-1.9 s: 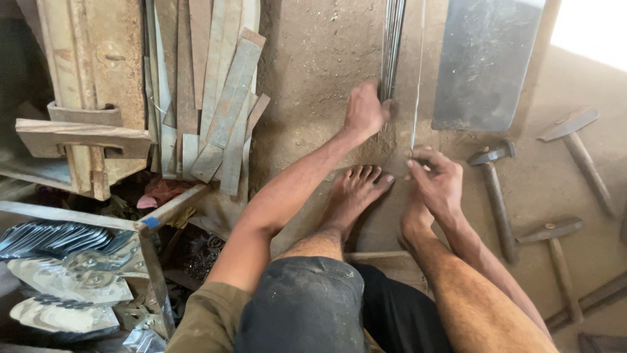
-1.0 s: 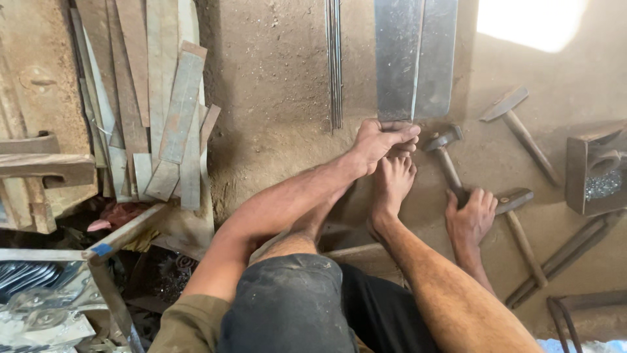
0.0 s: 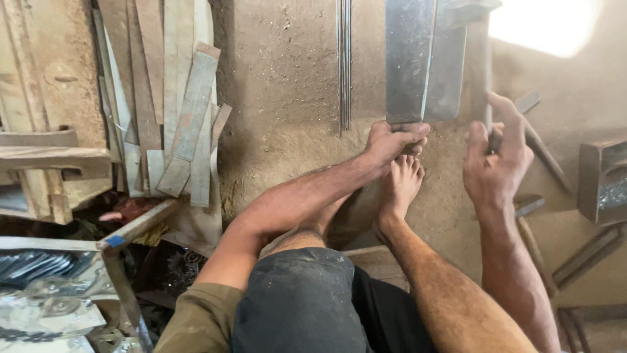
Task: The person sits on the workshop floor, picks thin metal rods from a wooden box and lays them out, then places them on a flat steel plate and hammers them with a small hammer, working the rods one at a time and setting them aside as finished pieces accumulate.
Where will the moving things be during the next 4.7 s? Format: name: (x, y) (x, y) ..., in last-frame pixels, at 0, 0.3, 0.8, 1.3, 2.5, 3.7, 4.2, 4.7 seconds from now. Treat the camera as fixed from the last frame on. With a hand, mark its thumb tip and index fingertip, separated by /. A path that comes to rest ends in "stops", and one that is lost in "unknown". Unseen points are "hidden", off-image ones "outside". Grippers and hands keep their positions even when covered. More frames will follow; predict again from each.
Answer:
small dark-headed hammer: (482, 59) (487, 65) (485, 25) (478, 38) (493, 43) (456, 127) (435, 151) (441, 99)
thin metal rod: (429, 59) (429, 54) (429, 50) (429, 53) (426, 53) (416, 63) (412, 68) (407, 73)
left hand: (424, 129)/(423, 131) (425, 130)/(423, 130) (424, 126)/(422, 127) (423, 127)/(421, 129) (430, 56)/(417, 48) (433, 6)/(416, 0) unknown
right hand: (478, 125)/(488, 102) (477, 127)/(489, 105) (484, 75)/(491, 47) (479, 97)/(486, 72) (487, 85)/(493, 64) (460, 177)/(473, 159) (452, 193)/(462, 176) (457, 143)/(468, 122)

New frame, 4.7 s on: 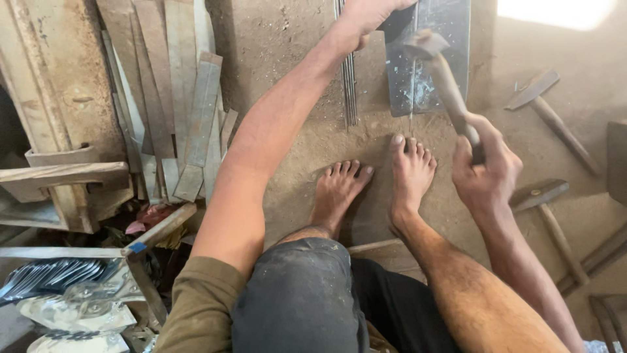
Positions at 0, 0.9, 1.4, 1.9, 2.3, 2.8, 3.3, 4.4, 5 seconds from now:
small dark-headed hammer: (449, 90) (504, 189) stops
short steel chisel: hidden hidden hidden hidden hidden outside outside hidden (409, 130)
thin metal rod: (413, 64) (346, 40) (281, 51) (294, 55) (303, 57) (311, 54) hidden hidden hidden
left hand: outside (345, 14)/(353, 14) outside outside (305, 39)/(299, 35) (320, 42)/(304, 31) (325, 43)/(308, 34) (336, 44)/(321, 35) (333, 41)/(324, 29)
right hand: (468, 135)/(478, 113) (439, 95)/(485, 38) (364, 147)/(372, 108) (439, 130)/(450, 99) (390, 155)/(392, 140) (395, 164)/(396, 137) (394, 162)/(396, 136) (401, 151)/(401, 137) (446, 149)/(458, 136)

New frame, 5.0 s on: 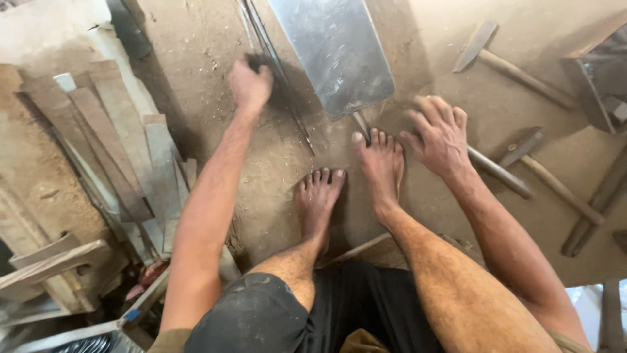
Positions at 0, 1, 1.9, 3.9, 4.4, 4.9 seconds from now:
hammer with long tapered grey head: (517, 74) (497, 90) (497, 117) stops
short steel chisel: (362, 125) (362, 125) (362, 125) hidden hidden outside
left hand: (266, 61)/(255, 53) (329, 10)/outside (366, 151)/(357, 148) unknown
right hand: (406, 131)/(414, 115) (491, 99)/(505, 91) (372, 110)/(363, 84) (372, 110)/(365, 87) stops

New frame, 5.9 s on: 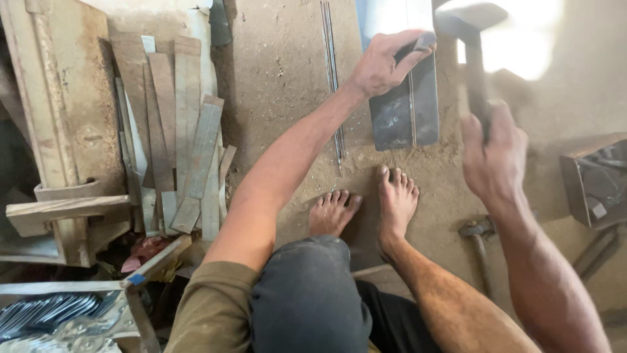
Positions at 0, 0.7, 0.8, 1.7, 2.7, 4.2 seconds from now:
hammer with long tapered grey head: (476, 74) (499, 119) (510, 166) (465, 211) stops
short steel chisel: (421, 44) (422, 44) (418, 32) (300, 147) stops
left hand: (426, 51)/(435, 38) (430, 48)/(436, 35) (426, 38)/(429, 39) (366, 165)/(375, 135) (360, 173)/(355, 176) (325, 107)/(323, 96)
right hand: (470, 121)/(476, 120) (477, 161)/(483, 171) (488, 193)/(498, 201) (408, 173)/(409, 163) (389, 186)/(383, 168) (351, 168)/(356, 169)

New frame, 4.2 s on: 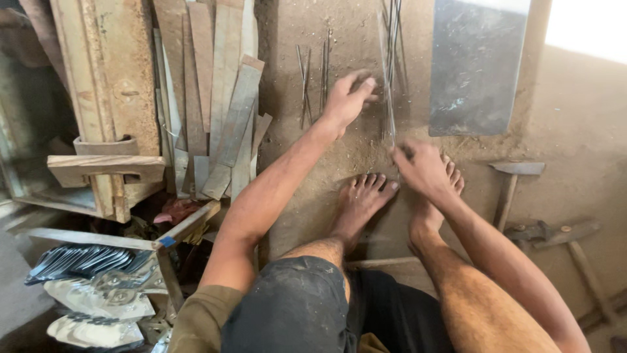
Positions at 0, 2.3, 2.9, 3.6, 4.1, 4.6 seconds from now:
short steel chisel: (343, 122) (343, 122) (350, 99) outside outside outside
pair of thin metal rods: (387, 78) (485, 51) (490, 36) (486, 52) stops
left hand: (374, 78)/(372, 64) (411, 288)/(459, 279) (355, 100)/(355, 90) outside outside/(488, 12) outside
right hand: (393, 149)/(398, 151) (462, 143)/(469, 110) (464, 140)/(469, 107) (465, 143)/(468, 111) (465, 140)/(466, 112) (464, 144)/(471, 113)

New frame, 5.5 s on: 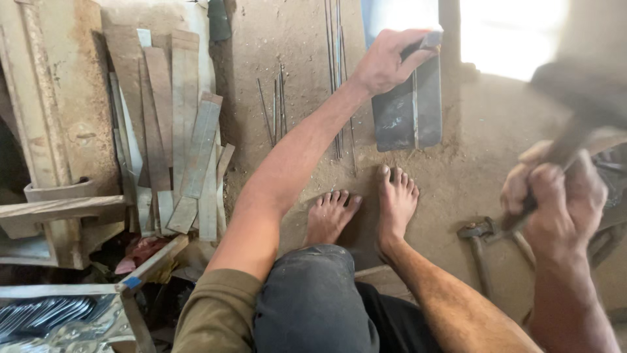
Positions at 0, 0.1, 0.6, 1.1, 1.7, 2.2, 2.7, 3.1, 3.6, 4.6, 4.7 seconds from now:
hammer with long tapered grey head: (563, 147) (538, 91) (495, 146) (440, 216) stops
short steel chisel: (425, 42) (424, 43) (421, 46) (364, 105) (291, 182) (291, 182) (291, 182) (291, 182) (291, 182) hidden hidden
pair of thin metal rods: (414, 98) (414, 98) (414, 98) (414, 98) (401, 134) (392, 162) (372, 210) hidden hidden hidden hidden
thin metal rod: hidden hidden hidden hidden hidden hidden hidden hidden hidden (496, 92) (437, 90)
right hand: (505, 178)/(504, 165) (427, 167)/(428, 151) (395, 175)/(396, 161) (470, 170)/(486, 157) (440, 150)/(432, 154) (409, 154)/(407, 156) (392, 225)/(385, 216) (391, 164)/(384, 166) (335, 153)/(354, 149) (415, 141)/(415, 139) (420, 139)/(420, 134)

